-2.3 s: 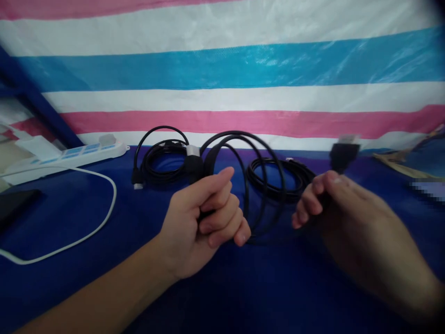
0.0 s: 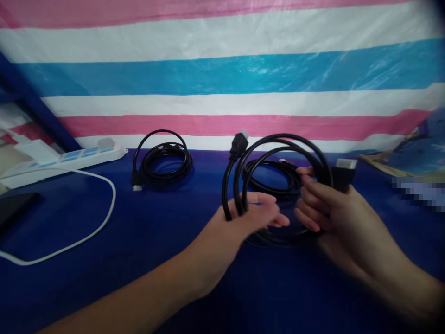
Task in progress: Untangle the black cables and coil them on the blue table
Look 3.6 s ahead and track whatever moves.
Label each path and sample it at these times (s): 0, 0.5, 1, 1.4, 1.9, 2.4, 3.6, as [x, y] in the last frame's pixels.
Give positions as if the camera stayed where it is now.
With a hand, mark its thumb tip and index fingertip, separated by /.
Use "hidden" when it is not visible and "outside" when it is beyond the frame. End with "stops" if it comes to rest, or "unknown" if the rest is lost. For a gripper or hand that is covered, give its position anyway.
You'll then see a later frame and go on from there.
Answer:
black HDMI cable: [280, 188] [272, 236] [192, 181] [167, 163] [168, 170] [177, 172] [159, 171]
black HDMI cable: [273, 179] [273, 179] [273, 179] [273, 179] [273, 179] [284, 174] [316, 211]
left hand: [274, 202]/[272, 201] [280, 221]/[225, 248] unknown
right hand: [295, 178]/[297, 175] [276, 197]/[273, 199] [273, 194]/[270, 176] [268, 199]/[264, 191] [309, 165]/[306, 163] [313, 165]/[310, 168] [265, 235]/[236, 212]

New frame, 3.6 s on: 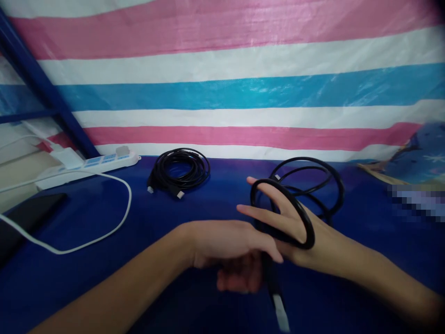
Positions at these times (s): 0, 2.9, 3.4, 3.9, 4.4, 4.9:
black HDMI cable: [296, 204] [272, 83] [316, 57] hidden hidden [262, 107]
left hand: [272, 252]/[257, 285] [217, 34]/[217, 75] [257, 26]/[260, 65] [247, 74]/[253, 106] [262, 105]/[250, 118] [233, 81]/[208, 90]
right hand: [264, 231]/[240, 210] [242, 149]/[242, 118] [235, 151]/[229, 76] [223, 148]/[217, 124] unknown

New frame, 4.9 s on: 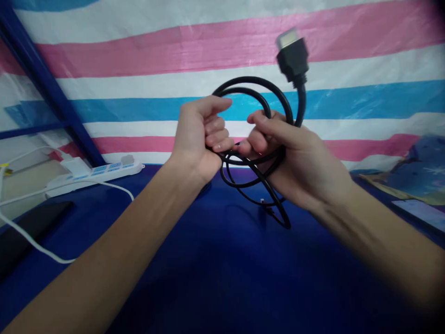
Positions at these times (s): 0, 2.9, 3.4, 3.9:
black HDMI cable: [256, 135] [303, 195] [272, 139] [281, 151]
left hand: [233, 106]/[210, 115] [314, 172]/[297, 150] [263, 108]/[256, 89] [278, 118]/[240, 118]

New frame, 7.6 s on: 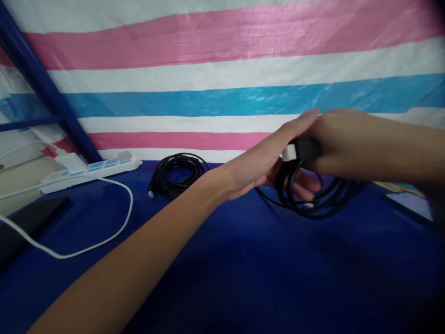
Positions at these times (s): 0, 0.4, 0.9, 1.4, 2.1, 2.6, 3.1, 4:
black HDMI cable: [313, 181] [291, 138] [275, 146] [271, 139] [261, 104] [238, 132] [246, 129] [264, 122]
left hand: [306, 124]/[320, 149] [279, 102]/[312, 81] [272, 134]/[263, 124] [255, 125]/[234, 117] [222, 95]/[204, 86] [217, 124]/[210, 128] unknown

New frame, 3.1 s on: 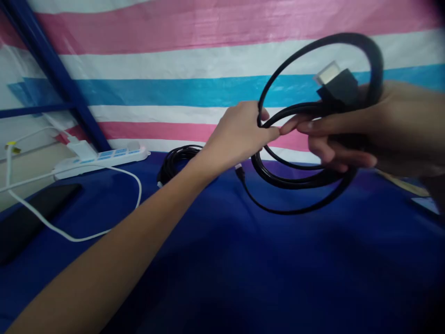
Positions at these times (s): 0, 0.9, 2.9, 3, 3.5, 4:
black HDMI cable: [274, 116] [299, 107] [366, 172] [369, 115] [199, 157] [186, 163]

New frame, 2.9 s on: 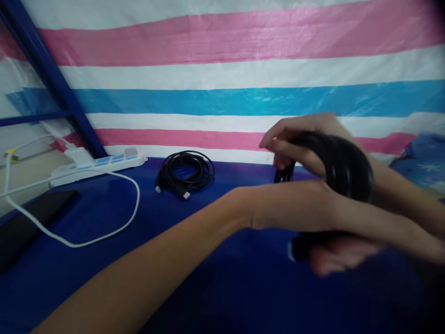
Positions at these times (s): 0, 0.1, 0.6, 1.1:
black HDMI cable: [327, 172] [322, 129] [195, 162] [182, 168]
right hand: [273, 144]/[266, 150] [286, 129]/[284, 132] [200, 149]/[201, 152] [190, 157]/[192, 152]

